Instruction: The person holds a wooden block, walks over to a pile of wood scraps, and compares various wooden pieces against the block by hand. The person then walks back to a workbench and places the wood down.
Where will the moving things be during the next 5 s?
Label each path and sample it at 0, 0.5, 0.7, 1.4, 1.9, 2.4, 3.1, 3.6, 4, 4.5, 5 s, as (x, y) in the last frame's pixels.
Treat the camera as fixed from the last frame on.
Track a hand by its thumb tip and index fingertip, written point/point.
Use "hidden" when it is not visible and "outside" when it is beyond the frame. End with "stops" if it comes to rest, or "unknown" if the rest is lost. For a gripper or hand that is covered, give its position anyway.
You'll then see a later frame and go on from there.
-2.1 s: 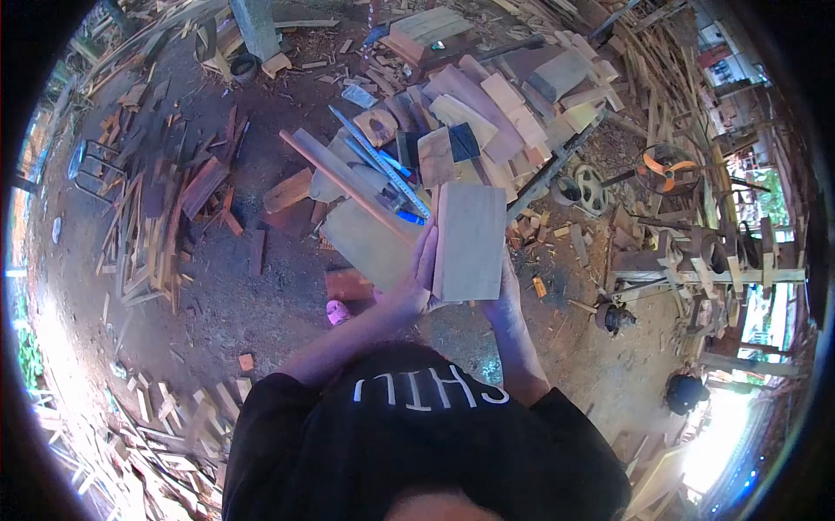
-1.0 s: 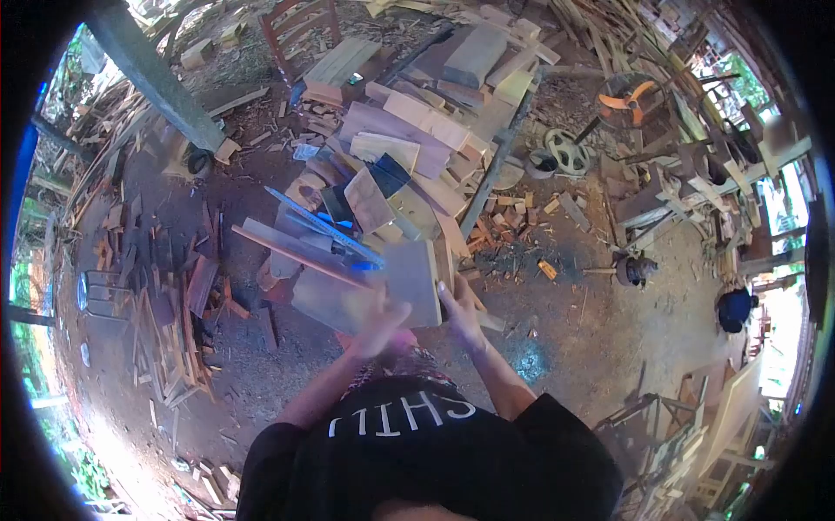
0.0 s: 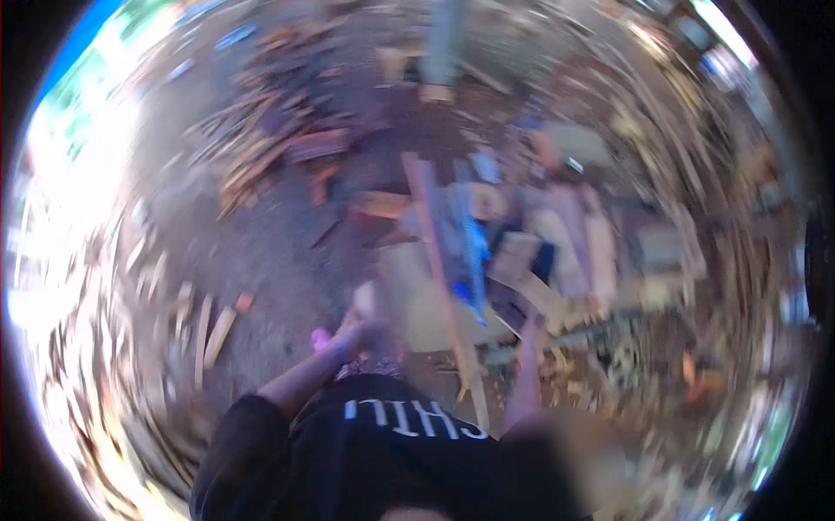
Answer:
smooth grey-tan wooden block: (372, 310) (247, 326) (207, 330) (141, 285) (112, 269) (90, 266) (94, 248) (86, 271) (91, 277) (106, 277) (99, 272)
thick plank with dark knot and ragged end: hidden hidden hidden (112, 284) (112, 284) (112, 284) (112, 284) (112, 284) (112, 284) (112, 284) (95, 270)
left hand: (383, 322)/(377, 311) (244, 324)/(253, 326) (204, 328)/(214, 329) (134, 280)/(148, 278) (108, 270)/(116, 263) (87, 269)/(94, 258) (92, 255)/(96, 249) (84, 274)/(88, 272) (90, 280)/(93, 279) (104, 278)/(106, 280) (97, 273)/(99, 278)
right hand: (532, 311)/(532, 316) (503, 276)/(505, 276) (427, 229)/(434, 228) (205, 184)/(206, 182) (129, 200)/(132, 197) (114, 206)/(116, 204) (106, 206)/(107, 205) (90, 246)/(91, 245) (100, 267)/(101, 267) (106, 280)/(111, 279) (94, 269)/(95, 269)

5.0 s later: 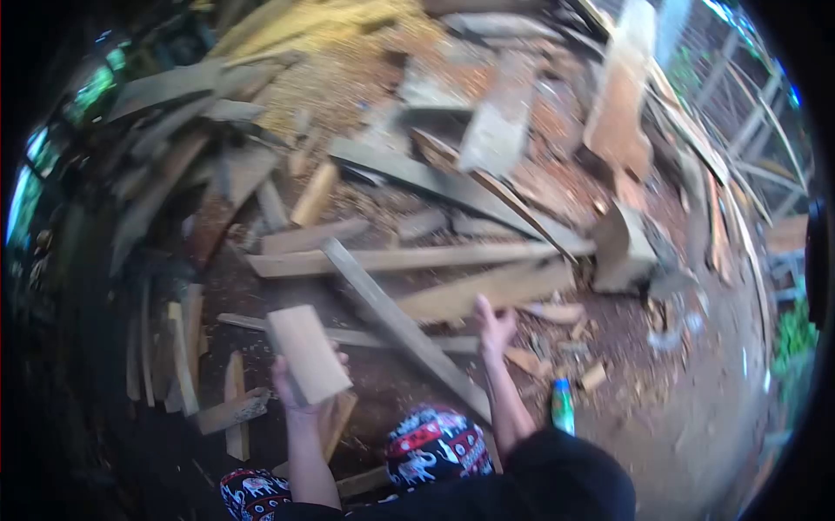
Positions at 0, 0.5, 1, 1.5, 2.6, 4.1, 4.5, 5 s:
smooth grey-tan wooden block: (308, 354) (325, 346) (324, 341) (330, 339) (333, 369) (293, 401) (299, 401) (312, 385)
thick plank with dark knot and ragged end: (483, 293) (538, 331) (402, 287) (360, 329) (426, 312) (398, 342) stops
long grey stick with saw marks: (402, 328) (374, 358) stops
curved tapered wood offcut: (313, 237) (313, 237) (313, 237) (313, 237) (313, 237) (305, 239) (310, 248) (379, 233)
left hand: (276, 357)/(314, 329) (302, 348)/(339, 326) (312, 347)/(339, 321) (346, 349)/(336, 318) (336, 364)/(334, 351) (298, 403)/(302, 388) (298, 405)/(303, 389) (310, 388)/(316, 370)
right hand: (482, 299)/(490, 295) (559, 333)/(574, 321) (401, 306)/(415, 272) (371, 357)/(368, 311) (435, 328)/(441, 292) (310, 263)/(308, 238) (325, 255)/(322, 235) (388, 234)/(377, 252)

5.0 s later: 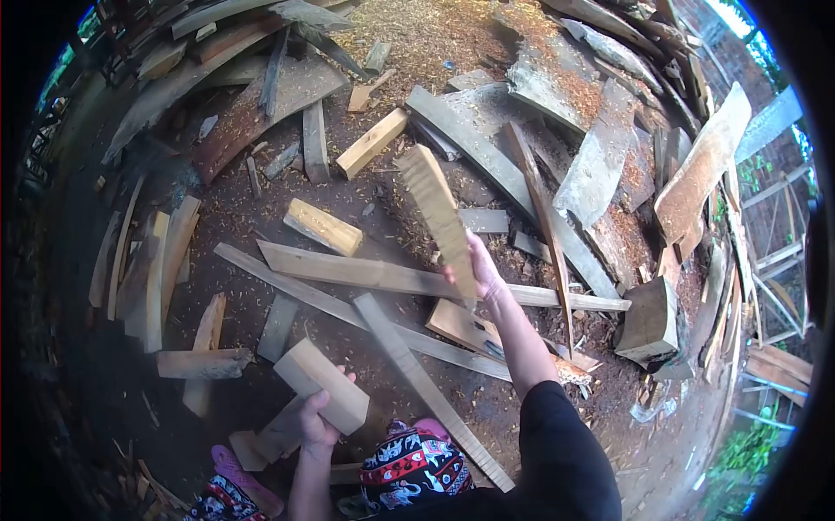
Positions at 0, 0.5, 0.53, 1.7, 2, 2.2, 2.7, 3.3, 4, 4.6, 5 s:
smooth grey-tan wooden block: (321, 386) (261, 390) (260, 389) (277, 384) (186, 419) (180, 438) (186, 455) (180, 479) (197, 450) (253, 359) (277, 337)
curved tapered wood offcut: (441, 219) (425, 247) (415, 256) (403, 263) (422, 217) (447, 215) stops
short reddish plank with split end: (283, 431) (283, 431) (283, 431) (283, 431) (283, 431) (249, 455) (284, 377) (281, 362) stops
small dark narrow wood piece: (342, 473) (342, 473) (342, 473) (342, 473) (342, 473) (342, 473) (342, 473) (333, 472) (332, 452) stops
left hand: (321, 394)/(327, 364) (258, 394)/(269, 366) (257, 393)/(268, 367) (287, 395)/(263, 357) (182, 417)/(182, 396) (173, 437)/(170, 417) (178, 453)/(178, 438) (170, 477)/(171, 466) (191, 449)/(192, 435) (238, 357)/(233, 339) (147, 327)/(120, 287)
right hand: (464, 230)/(439, 243) (427, 279)/(424, 282) (418, 291)/(416, 290) (399, 351)/(411, 321) (393, 287)/(403, 250) (312, 412)/(280, 378) (324, 370)/(299, 336) (337, 487)/(307, 476) (309, 432)/(280, 417) (249, 352)/(246, 355) (271, 340)/(278, 340)

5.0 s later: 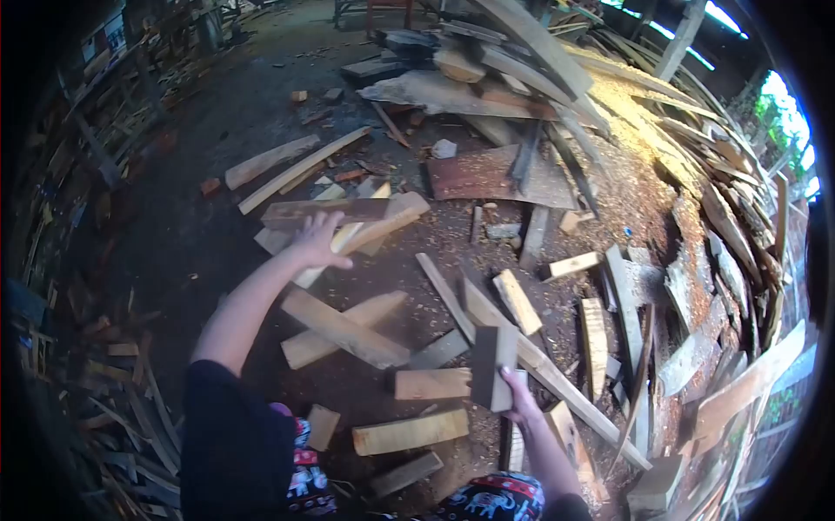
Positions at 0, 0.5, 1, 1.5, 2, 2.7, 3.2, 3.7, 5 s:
smooth grey-tan wooden block: (494, 367) (453, 357) (347, 285) (312, 329) (350, 353) (338, 343) (333, 365) (328, 384) (346, 360)
long tapered brown plank: (326, 212) (338, 220) (268, 217) (286, 267) (316, 286) (315, 284) (344, 317) (354, 339) (368, 330)
grey board with pale yellow edge: (342, 237) (331, 234) stops
left hand: (347, 271)/(340, 215) (321, 234)/(321, 199) (226, 208)/(256, 207) (247, 245)/(273, 248) (290, 265)/(303, 257) (284, 261)/(305, 261) (334, 276)/(340, 272) (334, 342)/(330, 317) (277, 245)/(267, 226)
right hand: (503, 368)/(481, 368) (467, 350)/(451, 352) (356, 271)/(345, 285) (316, 324)/(308, 328) (348, 356)/(341, 353) (341, 346)/(335, 342) (354, 361)/(324, 350) (361, 370)/(350, 366) (387, 366)/(369, 358)

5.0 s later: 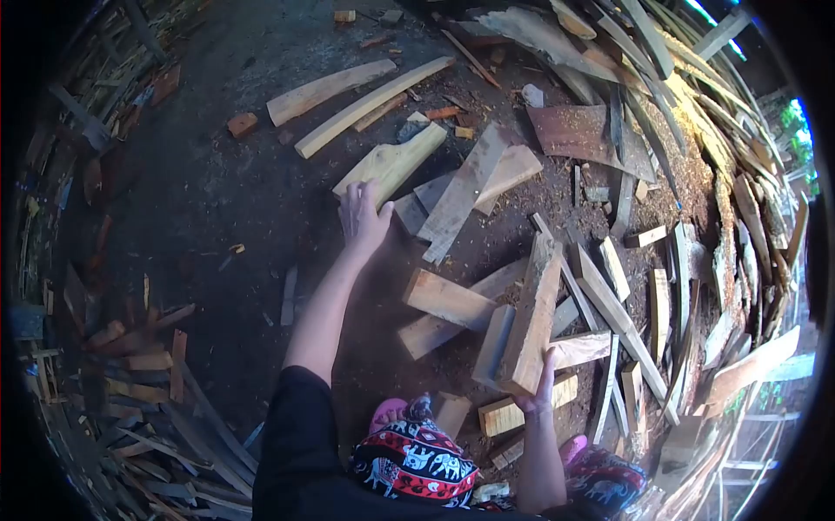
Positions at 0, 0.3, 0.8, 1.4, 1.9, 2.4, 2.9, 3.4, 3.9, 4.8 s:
smooth grey-tan wooden block: (493, 346) (495, 351) (482, 379) (411, 361) (438, 302) (449, 297) (410, 308) (412, 334) (465, 321) (621, 320)
long tapered brown plank: (532, 315) (531, 315) (515, 310) (517, 304) (517, 304) (517, 304) (517, 304) (517, 304) (517, 304) (525, 256)
thick yellow notched plank: (389, 165) (400, 161) (356, 191) (347, 246) (398, 220) (412, 230) (388, 199) (382, 250) (359, 214) (397, 166)
left hand: (388, 205)/(372, 179) (390, 193)/(368, 153) (338, 219)/(348, 209) (304, 296)/(338, 275) (405, 326)/(420, 271) (421, 324)/(423, 268) (363, 318)/(419, 280) (370, 351)/(390, 322) (365, 266)/(340, 223) (478, 281)/(498, 237)
right hand: (549, 351)/(518, 342) (532, 364)/(507, 354) (508, 374)/(468, 370) (423, 392)/(420, 336) (418, 336)/(464, 254) (430, 320)/(477, 252) (432, 330)/(459, 267) (396, 364)/(433, 304) (470, 340)/(465, 306) (644, 340)/(616, 301)

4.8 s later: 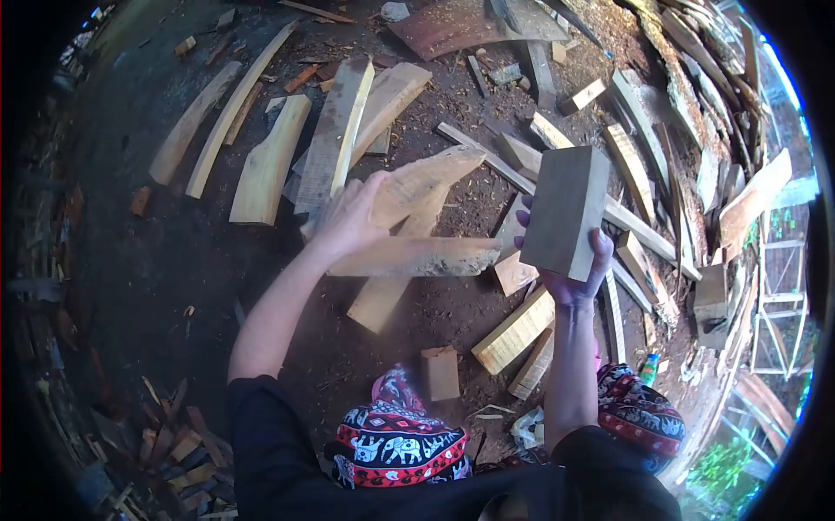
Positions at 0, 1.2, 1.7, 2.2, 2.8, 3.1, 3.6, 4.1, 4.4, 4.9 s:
smooth grey-tan wooden block: (565, 211) (739, 184) (659, 307) (637, 306) (636, 277) (632, 263) (618, 272) (597, 254) (614, 254) (476, 157)
short reddish plank with split end: (518, 270) (518, 270) (556, 243) (553, 242) (637, 246) (643, 244) (648, 244) (632, 235) (597, 243) (517, 259)
long tapered brown plank: (411, 185) (440, 127) stops
short plank with rough bark edge: (415, 257) (436, 198) (406, 203) stops
left hand: (384, 233)/(383, 176) (483, 210)/(485, 153) (559, 274)/(566, 226) (558, 267)/(556, 222) (633, 239)/(620, 240) (637, 244)/(609, 223) (632, 242)/(593, 214) (601, 236)/(563, 209) (552, 259)/(531, 218) (202, 175)/(187, 164)
right hand: (605, 230)/(552, 188) (768, 175)/(733, 149) (665, 318)/(654, 293) (641, 325)/(635, 298) (646, 284)/(627, 262) (643, 274)/(619, 249) (625, 278)/(597, 266) (604, 266)/(578, 255) (621, 266)/(599, 246) (501, 147)/(460, 171)

